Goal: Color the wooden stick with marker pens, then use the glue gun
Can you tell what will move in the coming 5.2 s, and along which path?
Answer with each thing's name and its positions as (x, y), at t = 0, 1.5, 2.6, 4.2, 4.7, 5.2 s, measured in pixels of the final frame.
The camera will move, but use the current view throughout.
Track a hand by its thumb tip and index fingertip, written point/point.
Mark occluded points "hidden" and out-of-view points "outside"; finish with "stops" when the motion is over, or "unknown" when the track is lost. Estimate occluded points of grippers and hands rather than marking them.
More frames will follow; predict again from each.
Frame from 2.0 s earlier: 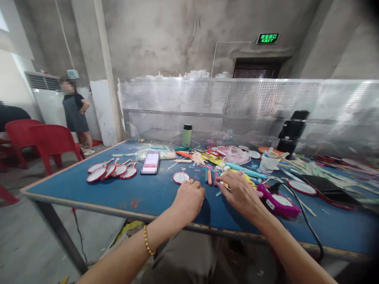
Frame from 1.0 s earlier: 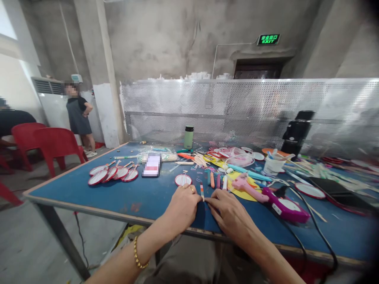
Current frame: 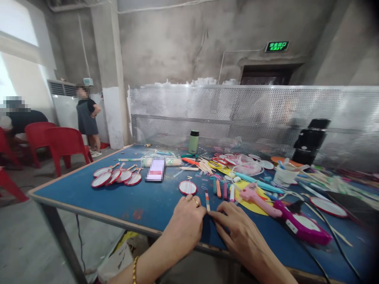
pink hot glue gun: (255, 197) (247, 192) (273, 188) (240, 202) (238, 205) (235, 204)
left hand: (201, 214)/(205, 219) (214, 226)/(210, 230) (211, 226)/(214, 228) (211, 225)/(214, 224) stops
right hand: (217, 219)/(206, 215) (258, 198)/(259, 202) (259, 195)/(268, 208) (237, 214)/(232, 209) (234, 215)/(222, 201) (232, 214)/(224, 204)

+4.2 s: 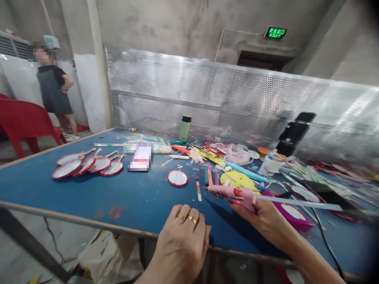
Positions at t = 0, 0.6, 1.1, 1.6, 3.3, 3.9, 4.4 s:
left hand: (205, 222)/(209, 220) (206, 223)/(207, 218) (206, 223)/(206, 217) (212, 222)/(203, 202) stops
right hand: (232, 207)/(226, 200) (230, 210)/(217, 194) (228, 208)/(219, 196) (229, 209)/(226, 207) (228, 208)/(227, 206) (230, 209)/(223, 202) (229, 211)/(219, 200)

